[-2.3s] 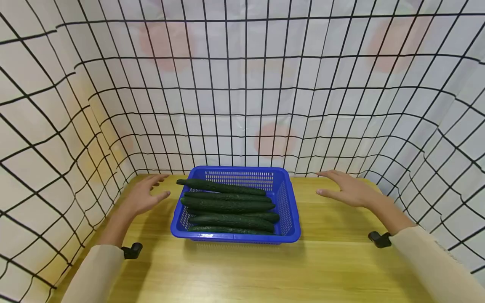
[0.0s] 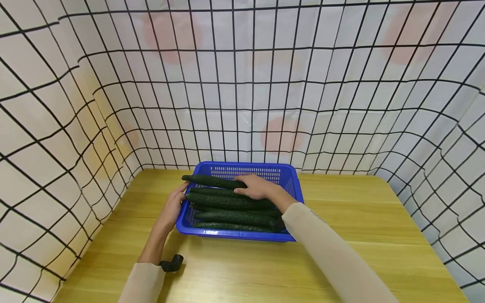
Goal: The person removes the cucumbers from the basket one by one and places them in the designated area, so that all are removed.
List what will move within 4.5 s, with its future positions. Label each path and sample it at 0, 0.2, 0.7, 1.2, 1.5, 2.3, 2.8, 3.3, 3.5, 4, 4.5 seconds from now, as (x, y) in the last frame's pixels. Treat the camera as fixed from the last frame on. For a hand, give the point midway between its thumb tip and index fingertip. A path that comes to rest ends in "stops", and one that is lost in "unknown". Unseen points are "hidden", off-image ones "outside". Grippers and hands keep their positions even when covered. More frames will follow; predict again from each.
dark green cucumber: (227, 183) (227, 183) (227, 182) (235, 172) (241, 163) (304, 170) (336, 176) (347, 186) (345, 189) stops
right hand: (237, 184) (236, 184) (236, 183) (243, 172) (251, 163) (310, 170) (342, 177) (354, 186) (348, 189) (342, 193) (341, 191)

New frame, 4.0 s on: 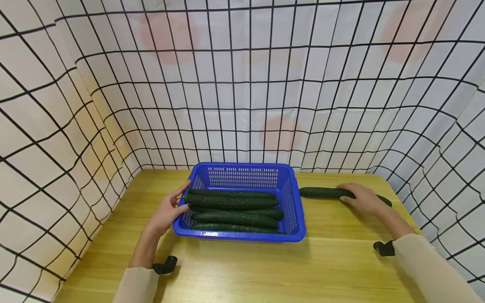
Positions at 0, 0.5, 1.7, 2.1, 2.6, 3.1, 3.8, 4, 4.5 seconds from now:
dark green cucumber: (232, 194) (232, 194) (232, 194) (232, 194) (232, 194) (232, 194) (232, 193) (233, 191) (237, 181)
right hand: (340, 192) (340, 190) (275, 162) (253, 168) (241, 181) (238, 190) (242, 192) (240, 191) (242, 180)

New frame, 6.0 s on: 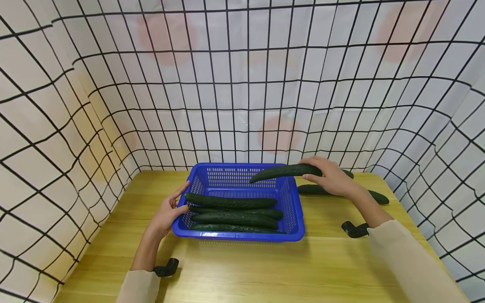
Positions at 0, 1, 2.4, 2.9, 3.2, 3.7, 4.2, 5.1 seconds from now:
dark green cucumber: (302, 169) (344, 188) (345, 199) stops
right hand: (304, 169) (349, 187) (330, 187) (307, 174) (290, 167) (256, 168) (243, 180) (241, 198)

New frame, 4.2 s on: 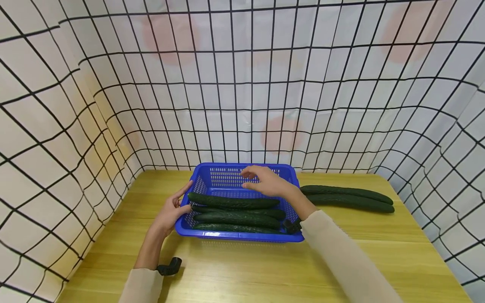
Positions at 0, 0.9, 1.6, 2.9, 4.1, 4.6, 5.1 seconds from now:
dark green cucumber: (233, 203) (234, 203) (235, 203) (236, 190) (268, 168) (312, 175) (349, 188)
right hand: (245, 180) (243, 199) (241, 203) (240, 189) (274, 167) (313, 175) (349, 188)

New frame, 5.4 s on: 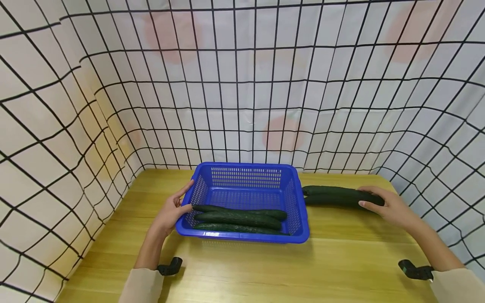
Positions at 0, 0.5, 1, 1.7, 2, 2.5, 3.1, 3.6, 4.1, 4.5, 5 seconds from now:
dark green cucumber: (359, 198) (359, 207) (359, 210) stops
right hand: (360, 195) (353, 206) (350, 209) (346, 202) (332, 195) (301, 191) (272, 196) (252, 206) (249, 217) stops

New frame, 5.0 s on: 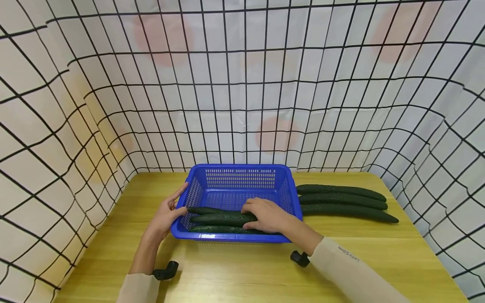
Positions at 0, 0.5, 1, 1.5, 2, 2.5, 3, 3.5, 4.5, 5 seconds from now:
dark green cucumber: (233, 219) (237, 217) (243, 207) (252, 193) (284, 192) (315, 194) (340, 199) (353, 211) (348, 221) (348, 231)
right hand: (245, 220) (241, 215) (245, 207) (255, 194) (287, 193) (315, 193) (340, 199) (352, 211) (343, 219) (336, 213)

